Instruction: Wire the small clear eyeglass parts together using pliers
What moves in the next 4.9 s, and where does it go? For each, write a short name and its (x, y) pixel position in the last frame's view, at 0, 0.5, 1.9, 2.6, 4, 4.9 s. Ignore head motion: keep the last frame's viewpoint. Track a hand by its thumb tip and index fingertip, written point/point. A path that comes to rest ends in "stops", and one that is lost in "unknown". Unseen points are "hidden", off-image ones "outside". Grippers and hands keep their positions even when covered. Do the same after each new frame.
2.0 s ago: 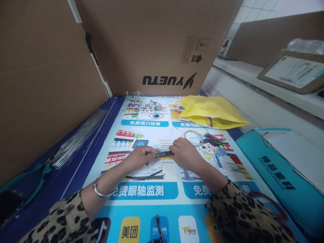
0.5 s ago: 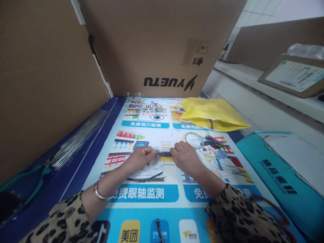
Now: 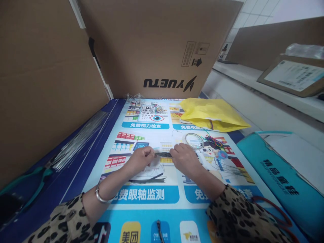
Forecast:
yellow-handled pliers: (169, 155) (169, 155) hidden hidden (161, 156) (161, 156)
thin silver wire eyeglass-like frame: (155, 158) (155, 158) (155, 151) (154, 152) (156, 152) (157, 152)
left hand: (155, 155)/(154, 159) (155, 154)/(154, 159) (155, 154)/(156, 157) (150, 151)/(153, 154) (152, 148)/(152, 156) (152, 148)/(153, 153)
right hand: (174, 154)/(174, 156) (174, 155)/(174, 157) (157, 149)/(155, 148) (158, 152)/(156, 154) (162, 148)/(160, 148) (164, 146)/(164, 147)

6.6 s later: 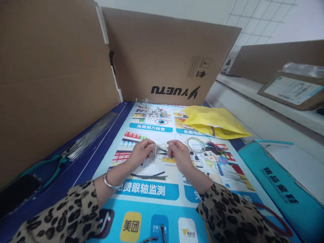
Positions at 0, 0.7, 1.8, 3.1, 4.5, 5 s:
left hand: (155, 145)/(155, 146) (156, 149)/(156, 152) (156, 151)/(153, 156) (152, 142)/(153, 147) (157, 149)/(158, 151) (157, 150)/(157, 153)
right hand: (170, 143)/(168, 144) (164, 148)/(161, 148) (161, 153)/(159, 153) (168, 144)/(168, 147) (163, 149)/(163, 150) (161, 152)/(161, 154)

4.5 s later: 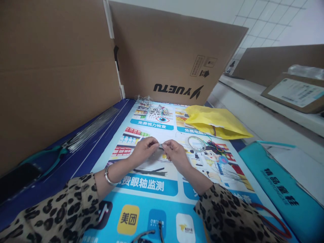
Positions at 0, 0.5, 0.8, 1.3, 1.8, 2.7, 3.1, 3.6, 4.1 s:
left hand: (158, 145)/(158, 147) (157, 146)/(158, 149) (157, 146)/(158, 148) (157, 147)/(159, 150) (158, 147)/(158, 151) (157, 143)/(158, 146) (155, 140)/(156, 143) (156, 143)/(157, 145) (153, 138)/(152, 144)
right hand: (164, 145)/(164, 146) (162, 148)/(161, 150) (162, 148)/(161, 149) (161, 150)/(159, 151) (161, 150)/(159, 152) (167, 142)/(164, 150) (166, 142)/(166, 148) (164, 144)/(165, 149) (165, 142)/(162, 147)

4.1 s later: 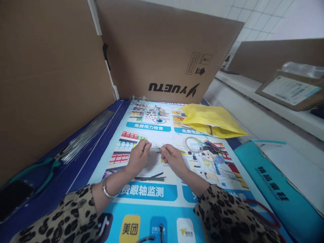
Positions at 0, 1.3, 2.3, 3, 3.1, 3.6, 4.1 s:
yellow-handled pliers: (159, 151) (159, 151) (159, 151) (159, 151) (159, 151) (159, 151) (169, 152)
thin silver wire eyeglass-like frame: (154, 151) (152, 151) (154, 154) (153, 156) (151, 155) (133, 137) (130, 137)
left hand: (150, 144)/(150, 149) (149, 142)/(149, 147) (148, 149)/(152, 152) (149, 149)/(152, 154) (145, 146)/(147, 149) (129, 132)/(130, 137) (128, 133)/(128, 139)
right hand: (162, 148)/(160, 152) (159, 153)/(158, 155) (159, 154)/(161, 156) (158, 156)/(159, 156) (159, 155)/(158, 154) (170, 151)/(170, 147) (174, 159)/(173, 154)

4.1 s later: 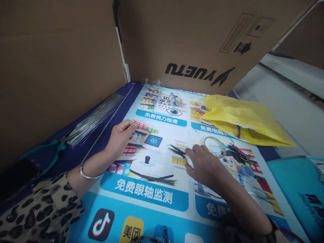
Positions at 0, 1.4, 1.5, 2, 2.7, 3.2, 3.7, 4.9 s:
thin silver wire eyeglass-like frame: (139, 130) (166, 142) (167, 140) (166, 141) (165, 140) (165, 141) (166, 142) (167, 145)
left hand: (137, 125)/(136, 132) (165, 132)/(163, 136) (165, 131)/(163, 134) (162, 129)/(162, 131) (156, 126)/(158, 127) (159, 129)/(160, 131) (162, 132)/(163, 133) (163, 142)/(163, 146)
right hand: (188, 162)/(187, 155) (187, 157)/(190, 155) (187, 156)/(190, 154) (186, 158)/(191, 154) (183, 158)/(190, 152) (161, 186)/(165, 179) (169, 177)/(170, 178) (174, 144)/(173, 145)

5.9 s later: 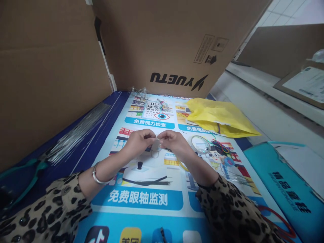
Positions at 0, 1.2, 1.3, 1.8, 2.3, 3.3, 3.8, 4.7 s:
yellow-handled pliers: (170, 150) (170, 150) (170, 150) (175, 151) (174, 148) stops
thin silver wire eyeglass-like frame: (156, 146) (168, 139) (171, 140) (162, 144) (160, 144) (158, 146) stops
left hand: (155, 139)/(156, 141) (170, 135)/(169, 135) (170, 136)/(169, 137) (168, 132)/(165, 135) (164, 130)/(158, 134) (163, 135)/(158, 134) (164, 136)/(158, 135) (167, 136)/(160, 136)
right hand: (159, 141)/(159, 139) (174, 136)/(173, 133) (175, 137)/(173, 134) (179, 160)/(179, 152) (174, 153)/(177, 151) (176, 149)/(180, 146) stops

